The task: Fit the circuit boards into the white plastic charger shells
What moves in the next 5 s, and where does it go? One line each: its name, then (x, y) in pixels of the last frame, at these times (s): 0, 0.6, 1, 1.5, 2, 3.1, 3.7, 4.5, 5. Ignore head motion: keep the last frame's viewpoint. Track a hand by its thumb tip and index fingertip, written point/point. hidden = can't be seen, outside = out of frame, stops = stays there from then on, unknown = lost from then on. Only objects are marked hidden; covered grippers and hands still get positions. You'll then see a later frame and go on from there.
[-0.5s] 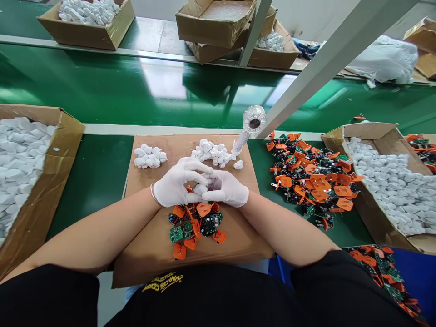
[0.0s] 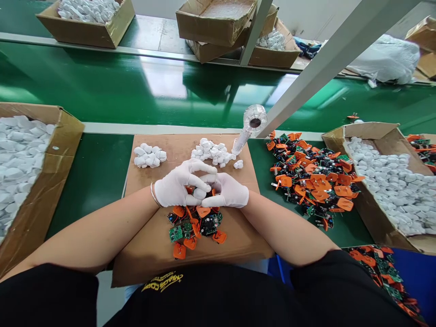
circuit board with orange plug cap: (193, 189) (194, 192) (193, 188) (194, 182) (196, 184) (198, 114) (89, 97) stops
white plastic charger shell: (200, 193) (204, 193) (204, 189) (205, 181) (209, 184) hidden (120, 110) stops
left hand: (206, 200)/(208, 193) (210, 199)/(208, 194) (209, 193)/(211, 183) (207, 184)/(210, 173) (208, 188)/(210, 176) (195, 96)/(191, 85) unknown
right hand: (203, 206)/(202, 197) (196, 196)/(201, 197) (206, 182)/(201, 193) (210, 174)/(203, 174) (208, 176)/(206, 177) (196, 183)/(196, 179) (193, 199)/(192, 198) (206, 176)/(207, 171) (227, 170)/(222, 160)

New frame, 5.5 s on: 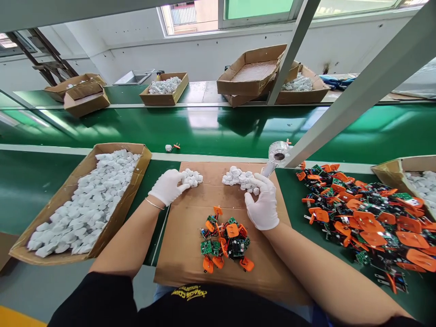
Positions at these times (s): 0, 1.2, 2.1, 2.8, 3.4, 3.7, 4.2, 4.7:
circuit board with orange plug cap: (217, 213) (217, 213) (217, 213) (222, 208) (220, 195) (223, 186) (232, 192) (227, 205)
white plastic charger shell: hidden hidden (234, 192) (231, 198) (243, 198) stops
left hand: (190, 184)/(185, 184) (220, 189)/(221, 184) (232, 195)/(228, 191) (229, 200)/(233, 196) (227, 183)/(223, 186) (227, 185)/(218, 184) (229, 200)/(231, 198) (230, 210)/(236, 198)
right hand: (250, 194)/(249, 179) (233, 199)/(233, 192) (234, 196)/(235, 189) (228, 203)/(229, 196) (240, 190)/(241, 188) (243, 187)/(235, 192) (236, 194)/(235, 195) (234, 202)/(231, 201)

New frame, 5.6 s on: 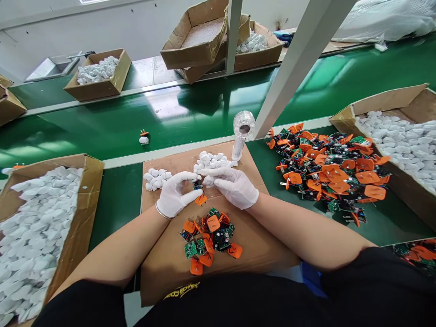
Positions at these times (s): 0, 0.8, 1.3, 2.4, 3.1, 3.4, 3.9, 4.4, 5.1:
circuit board with orange plug cap: (199, 191) (202, 196) (203, 200) (201, 203) (204, 202) (203, 200) (202, 199) (203, 201) (202, 204)
white plastic charger shell: (208, 182) (209, 189) (208, 189) (206, 194) (199, 198) (197, 196) (198, 194) (198, 199) (198, 206)
left hand: (201, 191)/(198, 178) (206, 199)/(205, 185) (208, 203)/(209, 188) (211, 202)/(210, 195) (215, 206)/(211, 193) (214, 202)/(212, 190) (210, 198)/(211, 186) (214, 205)/(212, 193) (209, 203)/(210, 197)
right hand: (211, 181)/(207, 175) (210, 192)/(210, 185) (207, 198)/(208, 194) (204, 204)/(206, 190) (205, 202)/(201, 193) (204, 200)/(201, 191) (209, 192)/(205, 190) (204, 203)/(203, 195) (205, 209)/(202, 200)

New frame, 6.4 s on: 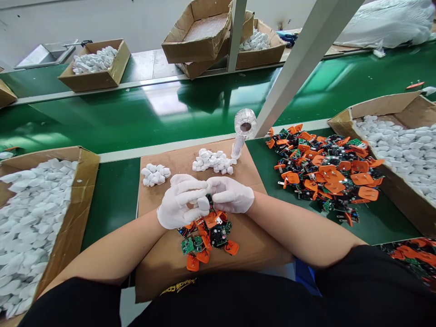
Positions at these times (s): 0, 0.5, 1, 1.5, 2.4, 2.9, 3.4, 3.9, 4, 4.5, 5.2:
circuit board with orange plug cap: (208, 201) (207, 199) (206, 200) (208, 203) (210, 200) (208, 199) (205, 201) (201, 200) stops
white plastic charger shell: (204, 205) (200, 199) (200, 200) (199, 200) (200, 208) (201, 203) (200, 191) (204, 197) (204, 198) (202, 198) (204, 201)
left hand: (207, 203)/(208, 194) (208, 209)/(209, 185) (207, 206)/(215, 189) (209, 208)/(205, 185) (213, 207)/(207, 205) (211, 202)/(206, 200) (209, 197)/(206, 183) (214, 205)/(212, 190) (214, 203)/(212, 190) (210, 198)/(207, 192) (212, 199)/(210, 196)
right hand: (213, 201)/(206, 192) (210, 199)/(213, 193) (206, 200)/(213, 194) (206, 197)/(207, 193) (200, 216)/(204, 209) (198, 209)/(201, 203) (204, 193)/(202, 195) (204, 195)/(205, 197) (204, 195)/(205, 199) (204, 203)/(200, 196) (198, 211)/(207, 203)

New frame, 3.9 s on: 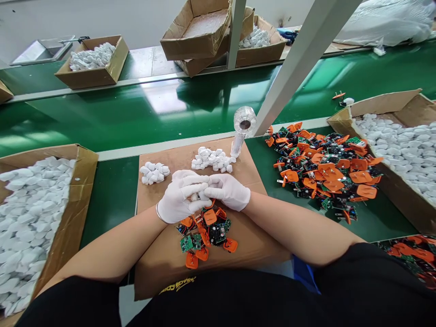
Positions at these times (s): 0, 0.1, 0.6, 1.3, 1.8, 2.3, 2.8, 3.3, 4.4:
circuit board with orange plug cap: (200, 197) (199, 197) (196, 197) (198, 200) (190, 193) (195, 198) (189, 173) (169, 127) (12, 166)
white plastic charger shell: (203, 194) (203, 195) (201, 195) (204, 199) (199, 190) (202, 195) (176, 169) (156, 123) (3, 168)
left hand: (213, 203)/(211, 188) (213, 201)/(211, 188) (209, 196)/(206, 190) (211, 197)/(209, 194) (208, 194)/(207, 180) (213, 201)/(211, 190) (188, 171)/(180, 160) (169, 126)/(163, 124) (208, 185)/(207, 184)
right hand: (203, 193)/(204, 195) (203, 193)/(204, 197) (203, 201)/(200, 194) (197, 209)/(206, 201) (204, 197)/(195, 188) (200, 201)/(197, 194) (210, 177)/(209, 166) (220, 170)/(216, 165) (212, 178)/(213, 175)

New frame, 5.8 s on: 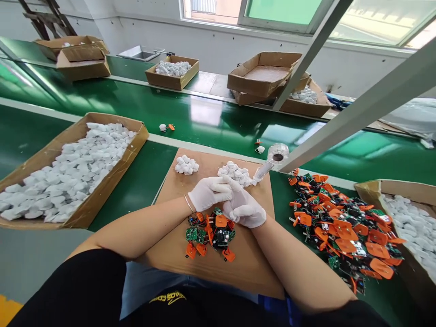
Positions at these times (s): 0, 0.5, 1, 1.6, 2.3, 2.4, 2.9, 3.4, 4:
small white plastic shell piece: hidden hidden hidden hidden hidden (214, 181) (223, 186) stops
left hand: (231, 195)/(231, 191) (229, 192)/(231, 180) (218, 182)/(216, 158) (195, 169)/(196, 169) (209, 170)/(208, 165) (213, 172)/(210, 166) (213, 177)/(215, 182) (220, 180)/(217, 183) (206, 179)/(212, 168)
right hand: (231, 213)/(219, 176) (234, 222)/(221, 180) (238, 194)/(234, 190) (235, 188)/(231, 193) (229, 188)/(229, 181) (230, 186)/(231, 180) (234, 183)/(237, 179) (230, 185)/(233, 181) (228, 185)/(232, 181)

